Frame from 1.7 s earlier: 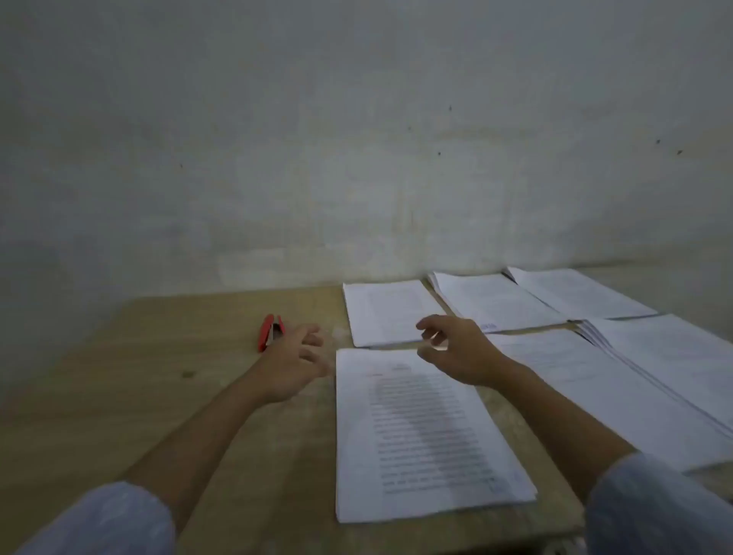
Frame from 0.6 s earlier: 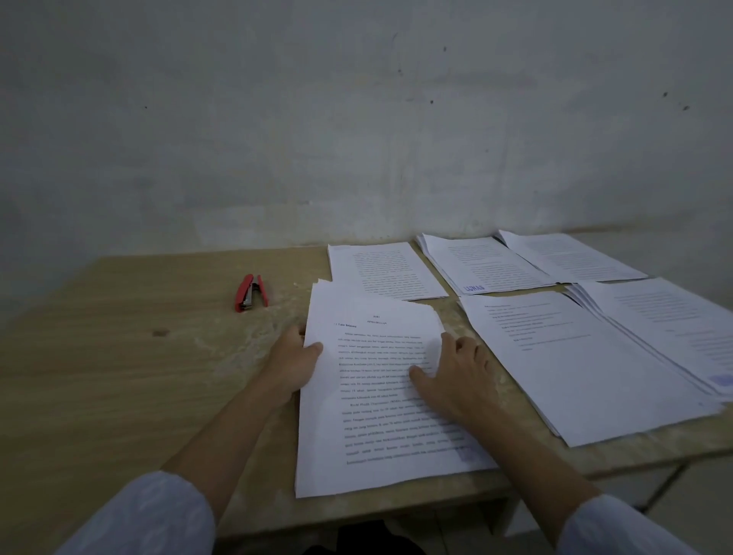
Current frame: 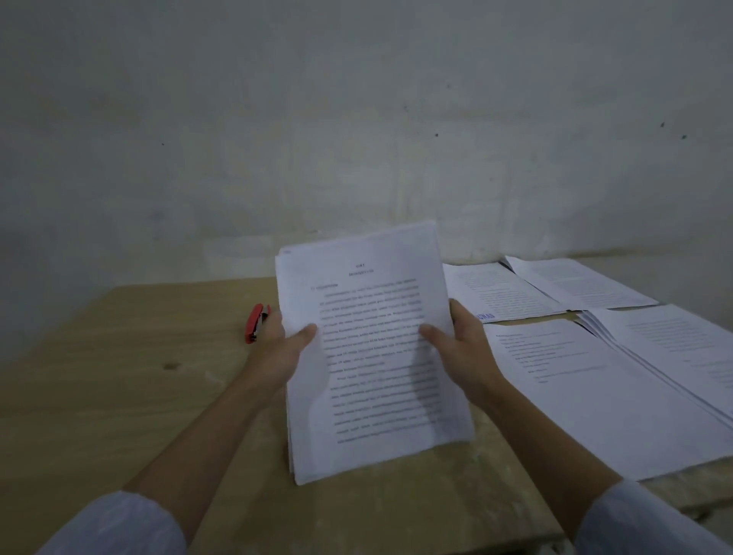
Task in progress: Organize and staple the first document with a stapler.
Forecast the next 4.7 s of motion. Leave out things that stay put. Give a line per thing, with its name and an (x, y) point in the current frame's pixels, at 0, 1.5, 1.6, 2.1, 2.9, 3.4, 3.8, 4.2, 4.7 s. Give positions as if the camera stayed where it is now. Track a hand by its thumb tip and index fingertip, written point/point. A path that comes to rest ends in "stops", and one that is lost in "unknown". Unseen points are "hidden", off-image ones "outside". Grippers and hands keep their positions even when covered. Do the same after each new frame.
stack of printed white papers: (370, 349) (361, 309) (366, 333) (370, 394) (379, 403) (388, 409) (393, 413) (385, 417) (383, 407)
left hand: (314, 322)/(310, 305) (290, 268)/(305, 261) (289, 282)/(302, 276) (313, 311)/(320, 305) (324, 291)/(338, 292) (312, 287)/(346, 296) (314, 289)/(334, 301) (304, 285)/(321, 304) (310, 286)/(328, 283)
right hand: (422, 322)/(420, 305) (418, 292)/(413, 275) (418, 306)/(413, 284) (419, 329)/(446, 277) (336, 295)/(320, 269) (347, 293)/(326, 269) (353, 295)/(331, 269) (347, 294)/(323, 257) (335, 294)/(316, 259)

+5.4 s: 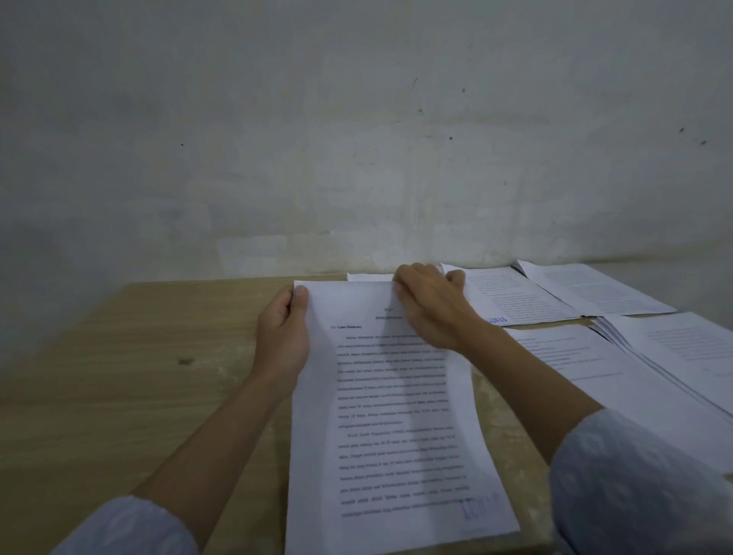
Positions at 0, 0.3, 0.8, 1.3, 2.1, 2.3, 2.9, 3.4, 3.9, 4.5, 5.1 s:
stack of printed white papers: (387, 405) (379, 409) (369, 386) (373, 372) (332, 435) (326, 427) (310, 412) (335, 419) (405, 453) (394, 450) (401, 447)
red stapler: (266, 320) (266, 320) (266, 320) (266, 320) (266, 320) (266, 320) (267, 313) (308, 301) (355, 333) (371, 312) (360, 319)
left hand: (298, 284)/(314, 308) (298, 297)/(314, 315) (291, 304)/(302, 302) (316, 335)/(322, 319) (260, 362)/(270, 371) (254, 361)/(268, 370) (253, 356)/(264, 369) (271, 352)/(284, 361) (329, 358)/(347, 368) (329, 355)/(333, 369) (343, 356)/(350, 356)
right hand: (398, 279)/(399, 290) (422, 288)/(419, 304) (407, 337)/(408, 323) (408, 322)/(405, 316) (388, 370)/(409, 329) (310, 320)/(314, 301) (265, 311)/(280, 321) (307, 331)/(308, 319) (354, 353)/(356, 340) (361, 283)/(363, 296) (362, 284)/(358, 315)

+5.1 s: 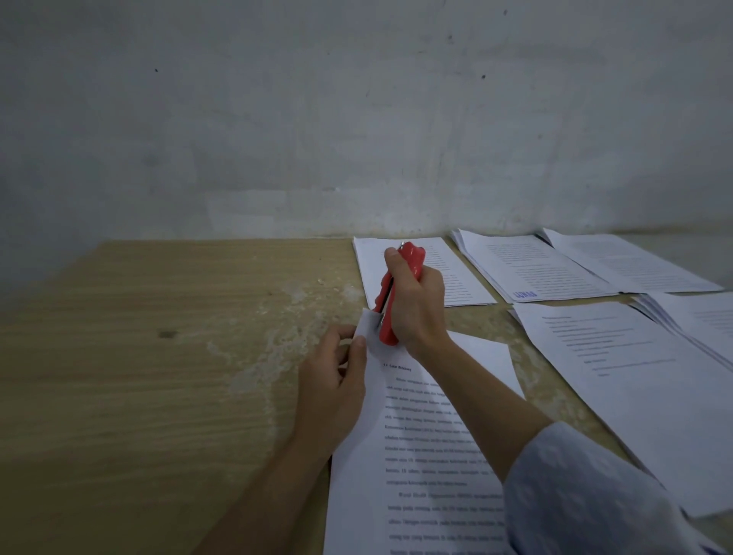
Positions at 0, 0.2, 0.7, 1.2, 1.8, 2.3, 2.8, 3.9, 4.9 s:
stack of printed white papers: (438, 449) (437, 450) (438, 449) (441, 451) (423, 452) (424, 452) (404, 429) (404, 425) (323, 383)
red stapler: (396, 292) (393, 294) (395, 294) (395, 294) (433, 325) (457, 333) stops
left hand: (364, 334)/(374, 336) (363, 330)/(371, 339) (362, 329)/(369, 341) (367, 326)/(370, 342) (352, 332)/(359, 342) (357, 324)/(363, 333) (336, 329)/(347, 317) (364, 334)/(353, 309) (174, 278)/(204, 279)
right hand: (389, 247)/(383, 285) (379, 251)/(381, 289) (384, 251)/(381, 285) (385, 252)/(384, 287) (407, 333)/(411, 319) (378, 330)/(365, 321) (369, 304)/(371, 324) (362, 304)/(358, 312) (390, 315)/(374, 315)

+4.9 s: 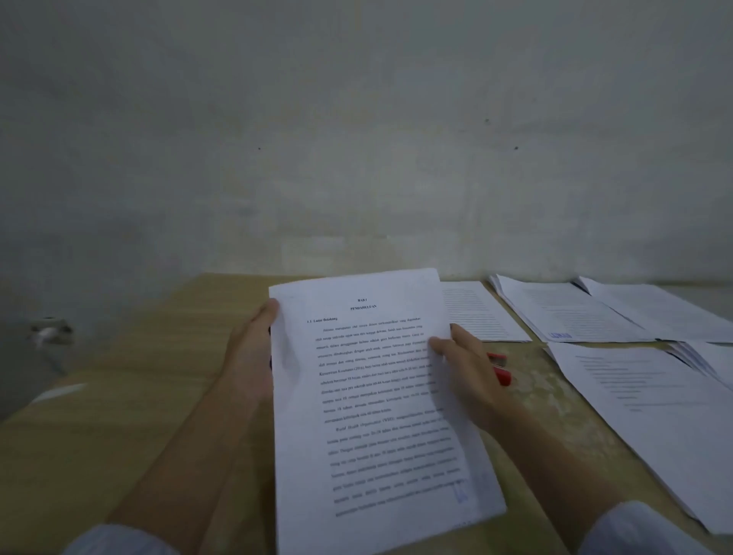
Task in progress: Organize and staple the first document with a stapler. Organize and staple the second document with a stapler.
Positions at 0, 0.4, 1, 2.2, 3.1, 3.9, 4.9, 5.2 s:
stack of printed white papers: (372, 398) (315, 348) (238, 319) (216, 305) stops
stack of printed white papers: (472, 310) (472, 310) (472, 310) (472, 310) (472, 310) (451, 321) (428, 261) (425, 261)
left hand: (277, 301)/(293, 304) (240, 331)/(251, 335) (182, 290)/(179, 282) (287, 296)/(292, 287) (431, 306)/(430, 302) (417, 291)/(418, 295) (393, 243)/(392, 239) (389, 250)/(388, 246)
right hand: (433, 339)/(420, 339) (371, 302)/(362, 302) (273, 290)/(283, 270) (303, 302)/(299, 299) (498, 307)/(491, 297) (477, 308)/(495, 292) (473, 251)/(467, 243) (470, 256)/(467, 247)

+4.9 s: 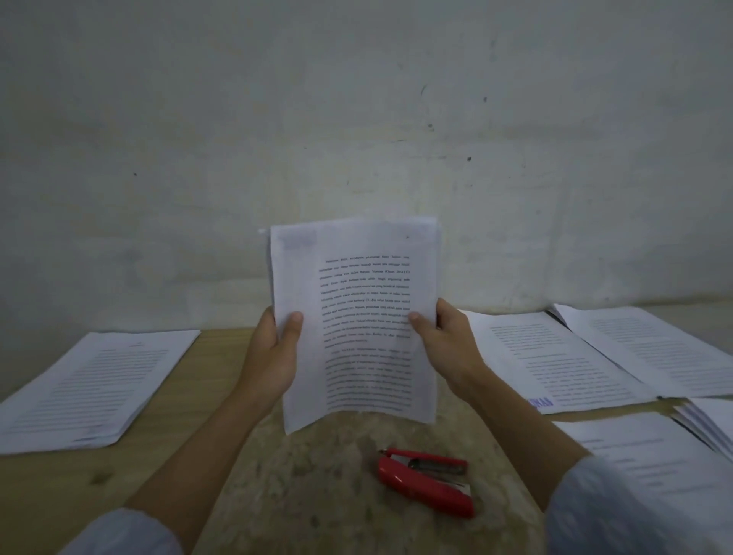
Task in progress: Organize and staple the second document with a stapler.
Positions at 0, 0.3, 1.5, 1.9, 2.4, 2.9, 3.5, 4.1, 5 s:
stack of printed white papers: (357, 320) (353, 320) (336, 438) (340, 475) (355, 496) (318, 484) (313, 456) outside outside
left hand: (297, 309)/(300, 299) (291, 319)/(295, 309) (241, 353)/(254, 351) (250, 389)/(266, 375) (261, 391)/(279, 380) (219, 373)/(241, 377) (217, 395)/(219, 388) (212, 490)/(228, 476) outside/(180, 547)
right hand: (411, 310)/(404, 298) (408, 319)/(403, 306) (402, 389)/(389, 372) (387, 359)/(410, 297) (305, 362)/(307, 322) (374, 344)/(379, 329) (368, 362)/(361, 346) (367, 457)/(362, 430) (401, 505)/(421, 448)

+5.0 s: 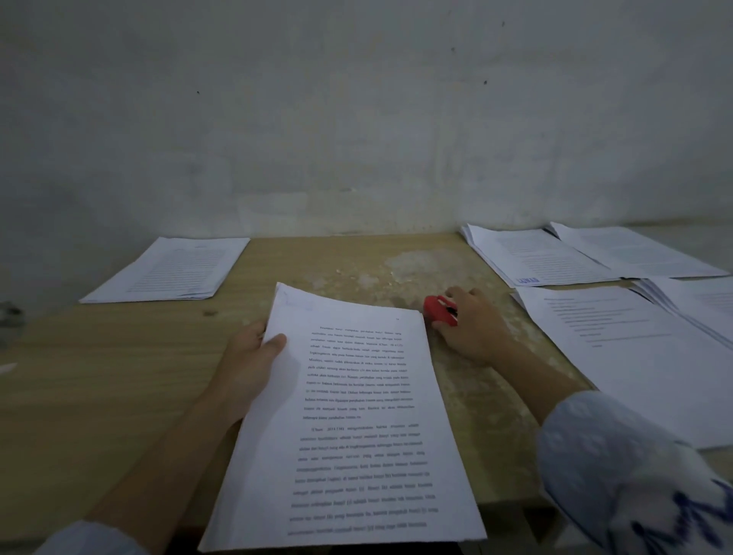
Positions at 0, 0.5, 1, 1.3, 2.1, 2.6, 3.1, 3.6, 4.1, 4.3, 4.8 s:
stack of printed white papers: (347, 406) (419, 402) (432, 419) (430, 417) (422, 409) (403, 402) (408, 393) stops
red stapler: (444, 312) (415, 283) (396, 284) (393, 282) (383, 280) (399, 257) (374, 268) stops
left hand: (282, 335)/(297, 323) (349, 328)/(359, 314) (350, 294)/(359, 321) (344, 294)/(352, 322) (346, 295)/(357, 313) (335, 303)/(344, 309) (345, 297)/(352, 295) (348, 298)/(357, 297) stops
right hand: (433, 319)/(446, 290) (389, 294)/(400, 275) (377, 294)/(387, 276) (374, 292)/(380, 280) (369, 290)/(372, 277) (377, 255)/(386, 242) (359, 244)/(368, 255) (365, 247)/(374, 258) (360, 240)/(369, 252) (357, 236)/(371, 254) (366, 240)/(375, 258)

